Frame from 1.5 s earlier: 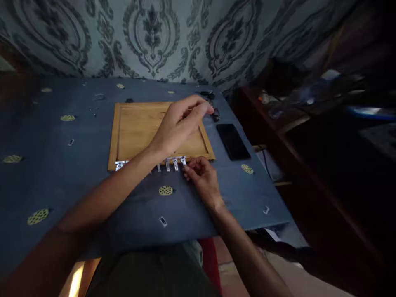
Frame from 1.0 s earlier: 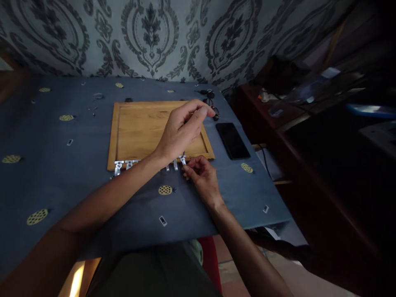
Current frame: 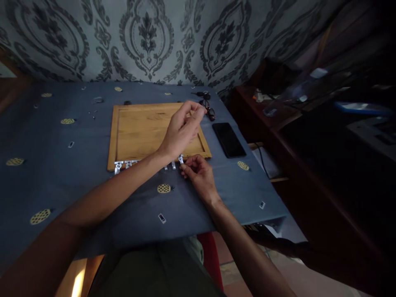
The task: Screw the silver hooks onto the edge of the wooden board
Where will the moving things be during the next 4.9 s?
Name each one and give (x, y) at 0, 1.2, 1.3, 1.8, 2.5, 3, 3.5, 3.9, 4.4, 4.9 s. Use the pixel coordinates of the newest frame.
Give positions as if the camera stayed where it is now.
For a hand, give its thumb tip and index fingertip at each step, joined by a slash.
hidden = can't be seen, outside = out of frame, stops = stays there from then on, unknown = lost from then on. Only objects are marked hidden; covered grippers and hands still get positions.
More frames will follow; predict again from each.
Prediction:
yellow-handled screwdriver: hidden (185, 144) (186, 142) (183, 152) (182, 151) (182, 150) (183, 145) (183, 141) (182, 154) (181, 152)
left hand: (203, 108)/(202, 117) (217, 107)/(216, 124) (213, 105)/(212, 121) (220, 106)/(217, 126) (213, 107)/(209, 124) (221, 107)/(215, 129) (207, 108)/(207, 120) (206, 109)/(207, 120) (218, 104)/(212, 121) (210, 109)/(205, 118)

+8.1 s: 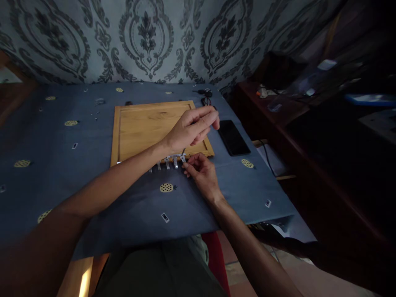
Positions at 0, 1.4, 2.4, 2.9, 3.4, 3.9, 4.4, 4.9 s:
yellow-handled screwdriver: (184, 150) hidden hidden (186, 147) (185, 124) (176, 131) (184, 133) (186, 137)
left hand: (227, 110)/(214, 129) (208, 101)/(205, 120) (212, 107)/(207, 118) (228, 105)/(211, 125) (211, 50)/(199, 93) (185, 106)/(190, 108) (195, 112)/(197, 115) (199, 116)/(201, 118)

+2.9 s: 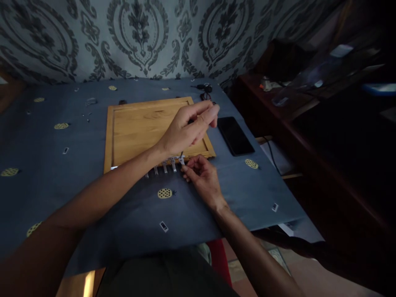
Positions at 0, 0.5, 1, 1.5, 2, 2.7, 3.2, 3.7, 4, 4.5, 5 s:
yellow-handled screwdriver: (183, 153) (180, 128) (172, 135) (179, 138) (182, 142) hidden hidden (181, 139) (174, 146) (160, 134) (153, 123)
left hand: (232, 102)/(211, 126) (209, 29)/(196, 89) (180, 104)/(186, 107) (192, 111)/(194, 115) (197, 115)/(199, 118) (216, 112)/(213, 124) (213, 118)/(216, 119) (198, 98)/(203, 99) (191, 107)/(195, 110) (167, 92)/(176, 96) (163, 80)/(169, 90)

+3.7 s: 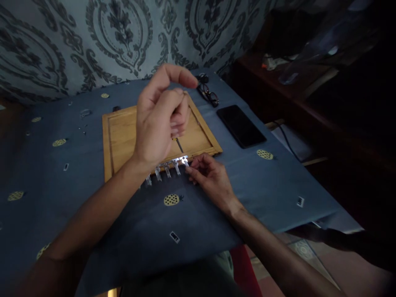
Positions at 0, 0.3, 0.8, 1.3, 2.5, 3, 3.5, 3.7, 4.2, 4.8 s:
yellow-handled screwdriver: (178, 142) (171, 151) (152, 140) (143, 130) (138, 128) stops
small metal screw: (85, 134) (85, 134) (85, 134) (85, 134) hidden hidden hidden hidden (186, 158) hidden
left hand: (188, 93)/(194, 92) (182, 104)/(186, 107) (152, 92)/(160, 94) (145, 79)/(152, 89) (94, 118)/(91, 116) (91, 128)/(87, 127) (95, 127)/(84, 129) (120, 129)/(115, 126) (183, 157)/(184, 159) (185, 159)/(185, 163)

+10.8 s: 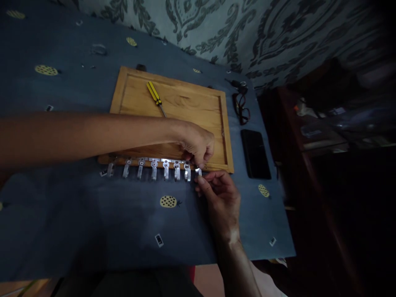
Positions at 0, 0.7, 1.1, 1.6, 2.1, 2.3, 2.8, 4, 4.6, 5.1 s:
left hand: (202, 167)/(198, 166) (191, 165)/(198, 169) (192, 158)/(196, 168) (192, 156)/(194, 166) (203, 161)/(204, 164) (204, 163)/(204, 168) (206, 159)/(204, 162) (199, 165)/(200, 169) (197, 163)/(198, 168) (199, 161)/(200, 167)

